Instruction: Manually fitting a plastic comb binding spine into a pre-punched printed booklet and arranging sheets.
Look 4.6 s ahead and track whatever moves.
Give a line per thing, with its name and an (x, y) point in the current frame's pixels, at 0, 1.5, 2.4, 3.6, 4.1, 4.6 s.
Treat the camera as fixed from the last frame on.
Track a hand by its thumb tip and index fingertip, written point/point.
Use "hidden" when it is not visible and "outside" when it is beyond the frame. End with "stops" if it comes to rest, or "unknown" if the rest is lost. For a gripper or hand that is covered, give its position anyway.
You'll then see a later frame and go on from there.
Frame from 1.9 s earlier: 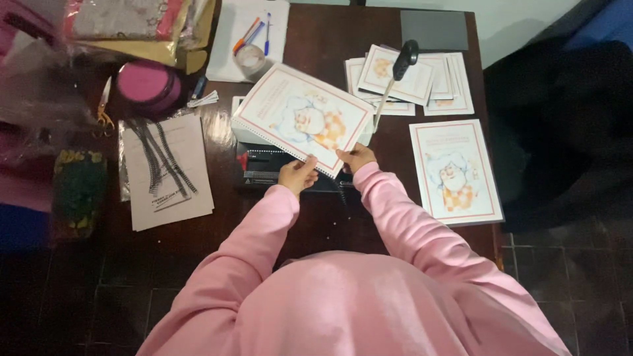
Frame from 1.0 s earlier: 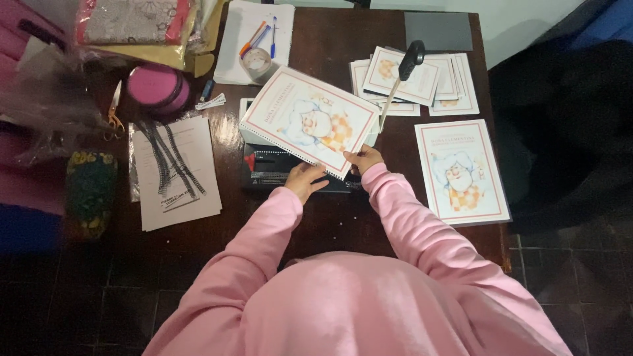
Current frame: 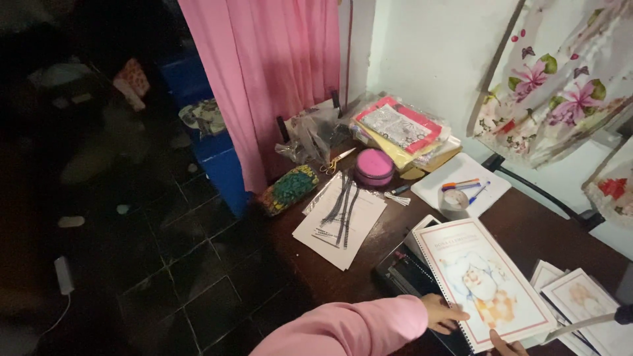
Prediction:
spiral-bound illustrated booklet: (482, 280) (488, 291) (476, 297) stops
left hand: (465, 315)/(459, 316) (466, 322)/(454, 326) (454, 323)/(448, 330) (451, 331)/(453, 328) stops
right hand: (491, 338)/(490, 328) (498, 345)/(501, 344) (494, 349)/(496, 354) outside stops

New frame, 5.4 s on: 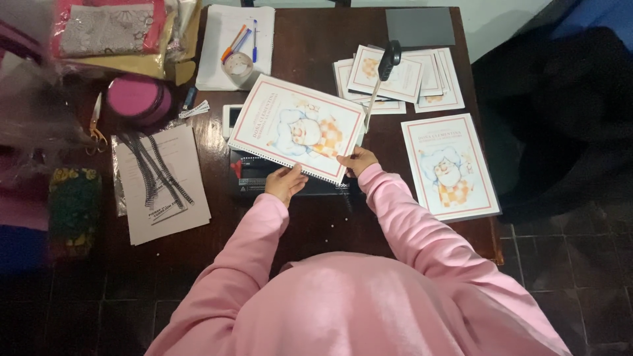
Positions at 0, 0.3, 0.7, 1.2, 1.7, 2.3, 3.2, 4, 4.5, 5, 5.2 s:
left hand: (298, 166)/(300, 169) (300, 168)/(302, 168) (298, 164)/(297, 173) (293, 164)/(292, 172) (290, 164)/(291, 171) (289, 161)/(292, 166) (310, 172)/(311, 175) (285, 162)/(289, 166) (285, 162)/(287, 165) (285, 165)/(287, 164) (285, 167)/(288, 165)

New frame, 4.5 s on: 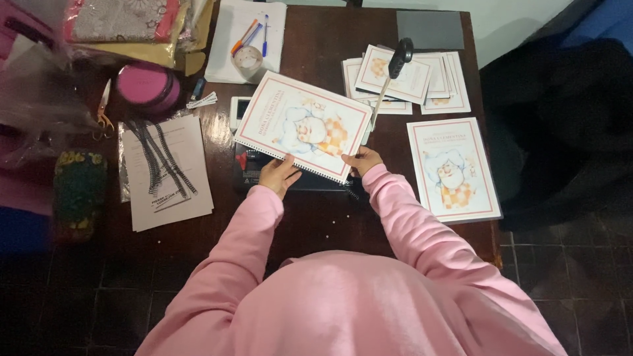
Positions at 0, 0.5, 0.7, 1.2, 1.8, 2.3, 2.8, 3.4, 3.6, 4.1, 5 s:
right hand: (342, 156)/(345, 155) (343, 156)/(347, 155) (343, 155)/(345, 154) (344, 157)/(345, 155) (342, 156)/(345, 155) (344, 153)/(346, 152) (343, 144)/(345, 141) (344, 148)/(347, 144) stops

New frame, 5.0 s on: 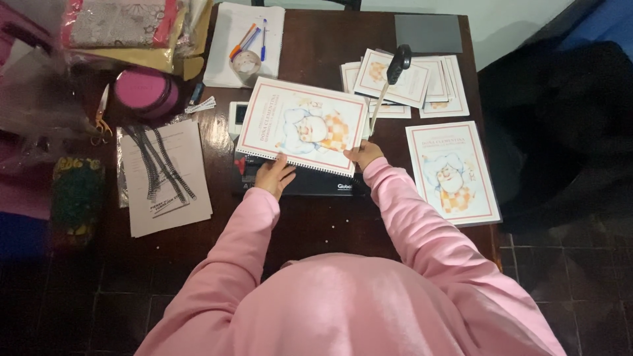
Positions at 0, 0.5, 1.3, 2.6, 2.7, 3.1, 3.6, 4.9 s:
right hand: (344, 152)/(346, 149) (342, 154)/(345, 152) (341, 154)/(344, 152) (353, 179)/(353, 167) (352, 175)/(353, 167) (355, 182)/(353, 171) (354, 174)/(359, 173) (354, 164)/(358, 178)

